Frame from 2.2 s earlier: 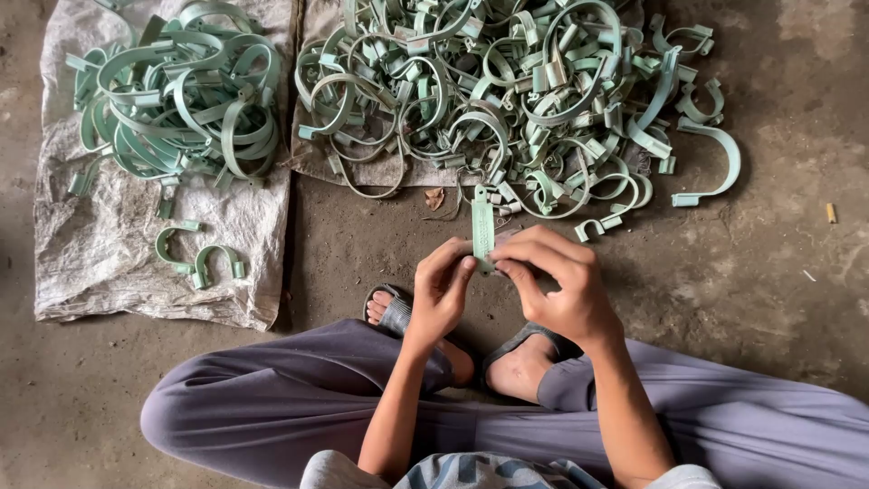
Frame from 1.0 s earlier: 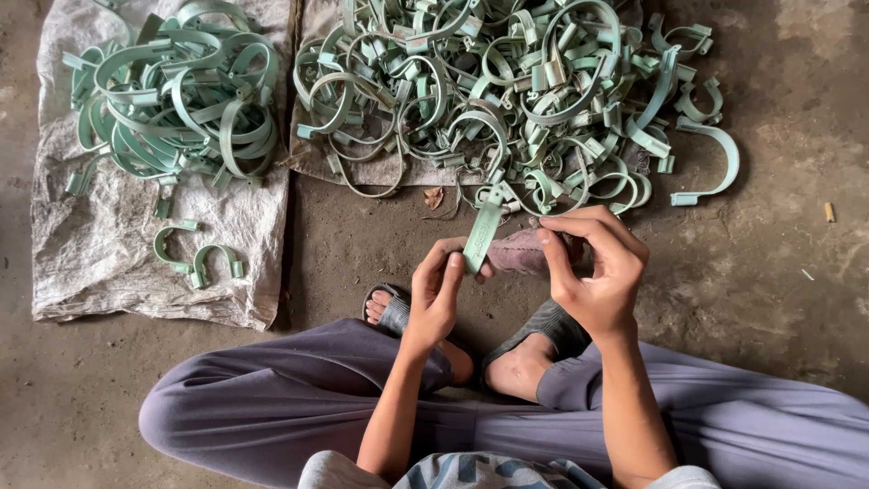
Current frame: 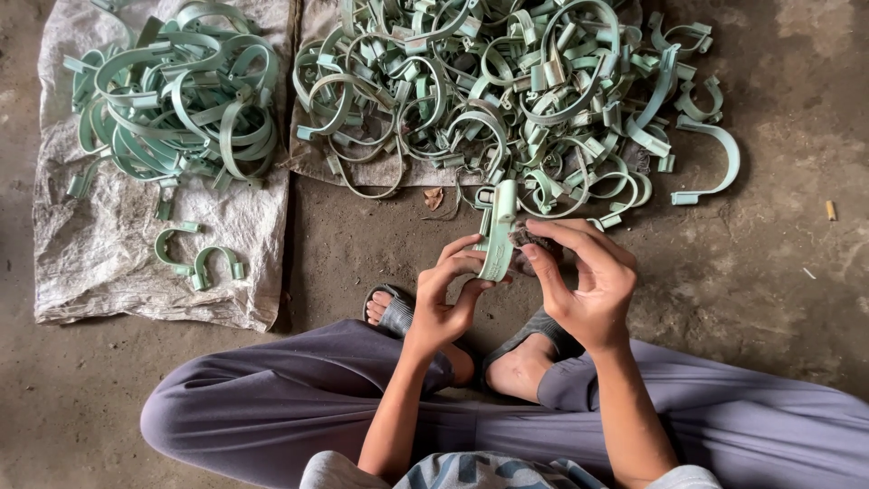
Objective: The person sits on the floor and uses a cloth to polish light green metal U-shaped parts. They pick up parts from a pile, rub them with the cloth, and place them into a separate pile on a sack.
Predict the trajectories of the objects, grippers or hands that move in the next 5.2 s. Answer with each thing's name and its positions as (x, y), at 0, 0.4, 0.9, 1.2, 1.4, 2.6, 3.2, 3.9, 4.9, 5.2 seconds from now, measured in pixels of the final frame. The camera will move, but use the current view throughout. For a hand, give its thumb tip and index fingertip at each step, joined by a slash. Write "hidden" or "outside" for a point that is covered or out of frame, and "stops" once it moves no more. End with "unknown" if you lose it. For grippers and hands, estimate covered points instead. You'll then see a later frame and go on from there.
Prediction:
light green U-shaped clamp: (498, 242) (500, 244) (488, 252) (497, 251) (491, 254) (469, 240) (468, 178) (500, 102) (467, 107) (459, 102)
mauve polishing cloth: (530, 247) (526, 250) (527, 261) (536, 253) (529, 264) (437, 306) (497, 219) (525, 203) (506, 183) (493, 208)
left hand: (491, 277)/(485, 275) (494, 271)/(500, 278) (467, 282)/(489, 285) (478, 276)/(494, 283) (476, 281)/(494, 290) (457, 312)/(439, 261) (432, 212)/(493, 228) (474, 161)/(497, 184) (474, 166)/(465, 208) (469, 163)/(453, 215)
right hand: (525, 239)/(527, 231) (526, 240)/(525, 237) (544, 232)/(544, 234) (524, 254)/(528, 257) (545, 233)/(540, 235) (485, 193)/(485, 196) (470, 123)/(461, 115) (496, 108)/(502, 112) (474, 103)/(477, 99) (456, 131)/(458, 129)

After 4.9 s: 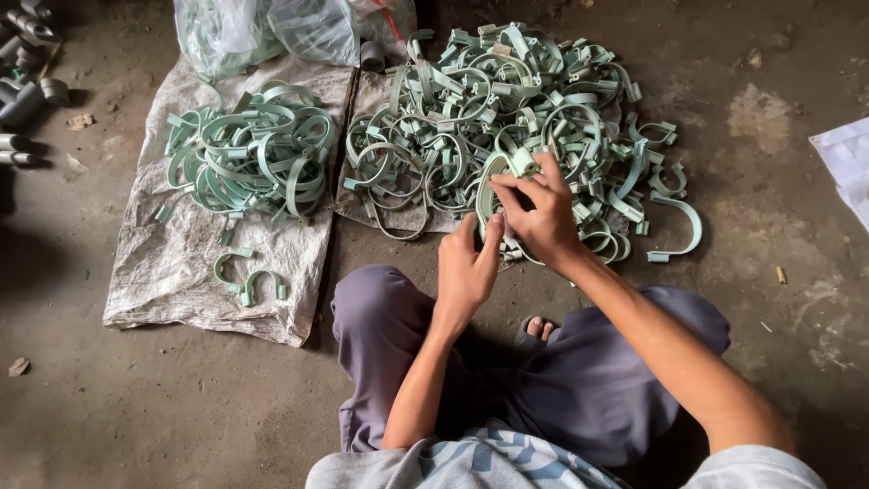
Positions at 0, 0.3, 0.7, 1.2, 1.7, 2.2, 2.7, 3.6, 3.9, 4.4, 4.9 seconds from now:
light green U-shaped clamp: (492, 183) (487, 180) (486, 197) (484, 184) (480, 184) (480, 199) (489, 203) (499, 204) stops
mauve polishing cloth: (513, 231) (504, 247) (504, 243) (498, 257) (497, 207) (499, 246) (510, 235) (518, 241) (510, 258) (523, 241) (517, 258)
left hand: (494, 219)/(485, 245) (491, 217)/(478, 249) (485, 219)/(480, 251) (485, 214)/(475, 247) (490, 218)/(476, 249) (479, 221)/(476, 251) (493, 226)/(484, 256) (488, 230)/(507, 235) (492, 230)/(507, 236) (493, 237)/(508, 238) (490, 239)/(500, 234)
right hand: (496, 181)/(498, 179) (483, 197)/(484, 196) (489, 185)/(491, 180) (489, 214)/(475, 207) (491, 191)/(484, 173) (505, 186)/(487, 181) (505, 195)/(498, 192) (501, 197)/(522, 183) (504, 193)/(510, 189) (512, 190)/(516, 193) (502, 194)/(504, 193)

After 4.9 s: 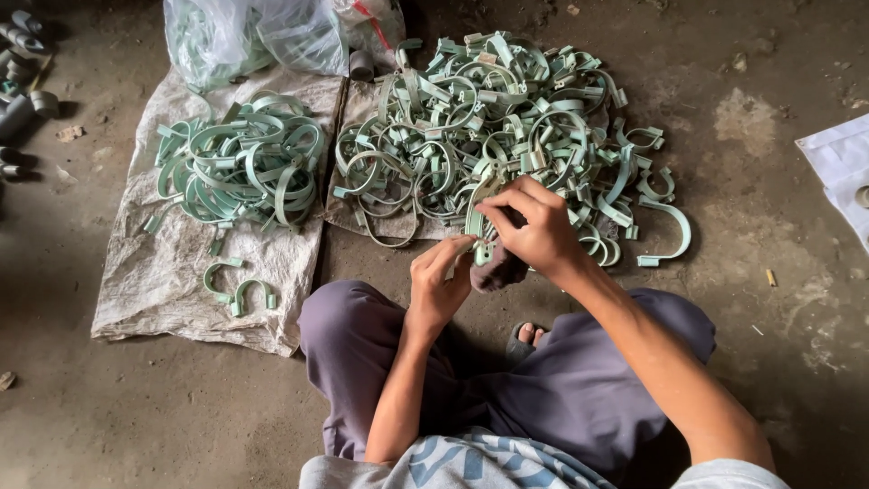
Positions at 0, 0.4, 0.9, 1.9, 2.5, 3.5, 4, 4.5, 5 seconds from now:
light green U-shaped clamp: (477, 217) (480, 212) (484, 213) (466, 233) (472, 225) (422, 199) (456, 206) (453, 217) (423, 210)
mauve polishing cloth: (498, 268) (521, 226) (519, 245) (479, 280) (495, 251) (489, 248) (486, 247) (479, 253) (450, 254)
left hand: (471, 249)/(480, 244) (471, 246)/(474, 240) (475, 247)/(477, 244) (464, 248)/(451, 209) (474, 250)/(462, 204) (441, 246)/(464, 228) (453, 237)/(456, 225) (451, 237)/(451, 227) (422, 233)/(421, 218)
right hand: (482, 204)/(483, 203) (514, 171)/(518, 172) (511, 177)/(515, 178) (479, 226)/(479, 225) (475, 223)/(475, 225) (482, 204)/(482, 207) (503, 187)/(499, 186) (471, 201)/(469, 204) (442, 207)/(441, 207)

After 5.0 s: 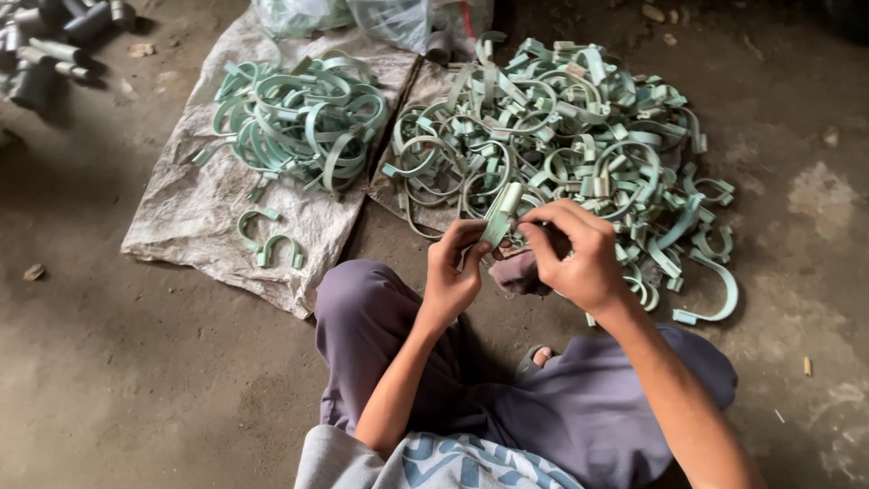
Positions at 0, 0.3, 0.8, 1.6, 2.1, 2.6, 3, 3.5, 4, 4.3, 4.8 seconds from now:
light green U-shaped clamp: (500, 217) (396, 163) (403, 185) (416, 224) (490, 254) (500, 246) (552, 208) (615, 224) (589, 225) (574, 213) (588, 217)
light green U-shaped clamp: (248, 225) (248, 225) (248, 225) (248, 225) (248, 225) (248, 225) (248, 225) (248, 225) (249, 200) (298, 224) (311, 225)
mauve polishing cloth: (519, 270) (544, 247) (572, 251) (468, 250) (518, 314) (520, 308) (542, 284) (572, 284) (564, 288) (553, 295) (577, 297)
left hand: (489, 240)/(494, 225) (358, 206)/(381, 148) (280, 184)/(280, 176) (389, 238)/(414, 192) (406, 213)/(411, 185) (334, 316)/(328, 289) (298, 279)/(292, 268) (260, 237)/(249, 245) (251, 212)/(248, 210) (300, 262)/(291, 258) (269, 301)/(306, 302)
right hand: (522, 220)/(522, 220) (568, 191)/(567, 194) (618, 202)/(618, 205) (473, 230)/(477, 183) (514, 291)/(524, 261) (552, 252)/(544, 244) (595, 213)/(585, 221) (655, 222)/(642, 229) (631, 230)/(618, 232) (619, 221)/(615, 239) (636, 231)/(629, 243)

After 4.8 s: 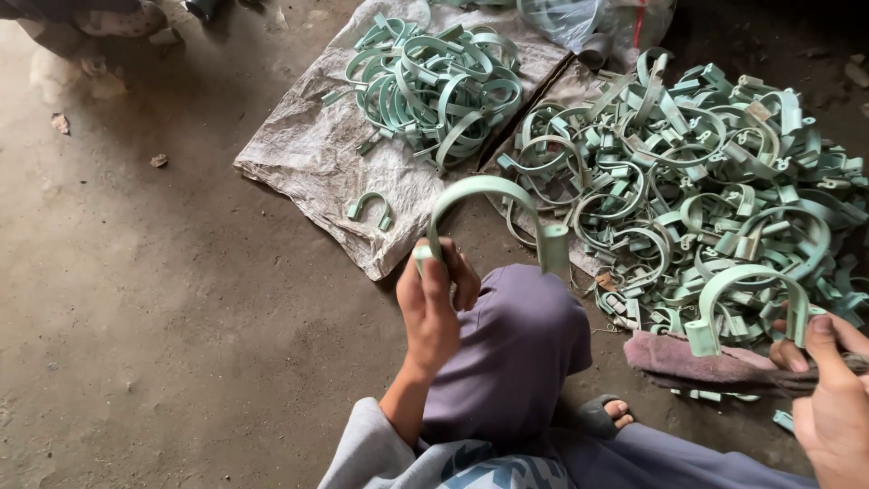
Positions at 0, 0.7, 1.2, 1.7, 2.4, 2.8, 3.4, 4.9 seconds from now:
light green U-shaped clamp: (747, 278) (748, 286) (677, 237) (638, 220) (541, 144) (386, 136) (388, 158) (388, 158)
light green U-shaped clamp: (489, 193) (538, 205) (669, 233) (625, 237) (502, 143) (372, 141) (377, 163) (377, 163)
light green U-shaped clamp: (371, 204) (371, 204) (371, 204) (371, 204) (371, 204) (371, 204) (371, 204) (470, 201)
mauve polishing cloth: (706, 363) (701, 371) (653, 357) (621, 354) (592, 315) (630, 316) (631, 318) (657, 341)
left hand: (430, 258)/(456, 271) (477, 258)/(486, 276) (602, 279)/(640, 272) (579, 277)/(622, 257) (478, 177)/(501, 157) (359, 157)/(372, 157) (354, 178)/(339, 177) (449, 234)/(433, 223)
right hand: (820, 314)/(800, 325) (830, 326)/(797, 345) (773, 290)/(743, 290) (686, 268)/(671, 260) (634, 246)/(634, 237) (699, 262)/(704, 258) (711, 279)/(711, 274) (736, 292)/(737, 284)

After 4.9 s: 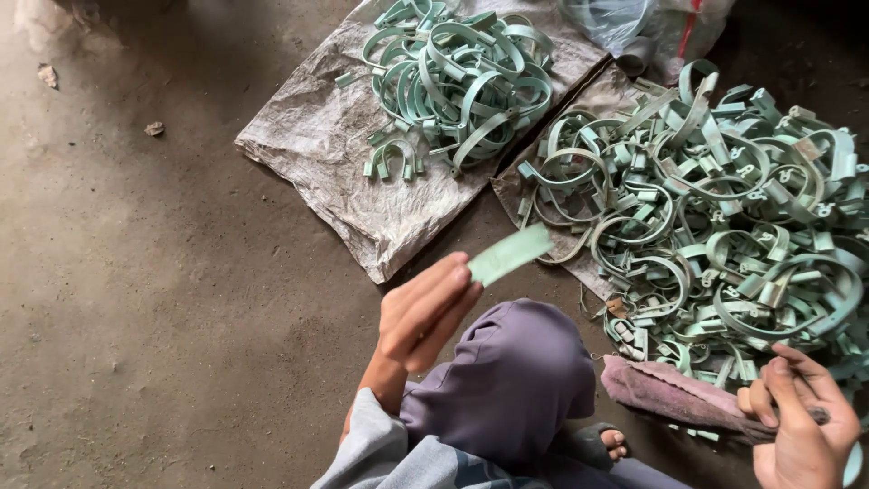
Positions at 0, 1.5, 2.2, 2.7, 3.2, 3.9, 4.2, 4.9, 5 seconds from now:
light green U-shaped clamp: (401, 151) (401, 151) (403, 173) (413, 194) stops
light green U-shaped clamp: (387, 155) (387, 155) (395, 174) (404, 194) stops
light green U-shaped clamp: (508, 254) (383, 157) (387, 177) (395, 195) stops
mauve polishing cloth: (679, 398) (672, 410) (675, 411) (785, 444) outside outside outside outside outside
left hand: (478, 286)/(465, 280) (391, 159)/(367, 155) (404, 185)/(382, 171) (864, 471)/(822, 369) outside outside (772, 299)/(788, 269) (689, 262)/(681, 257) (708, 256)/(688, 236)
right hand: (775, 362)/(776, 351) (782, 407)/(775, 398) (801, 424)/(797, 399) outside outside outside outside outside outside

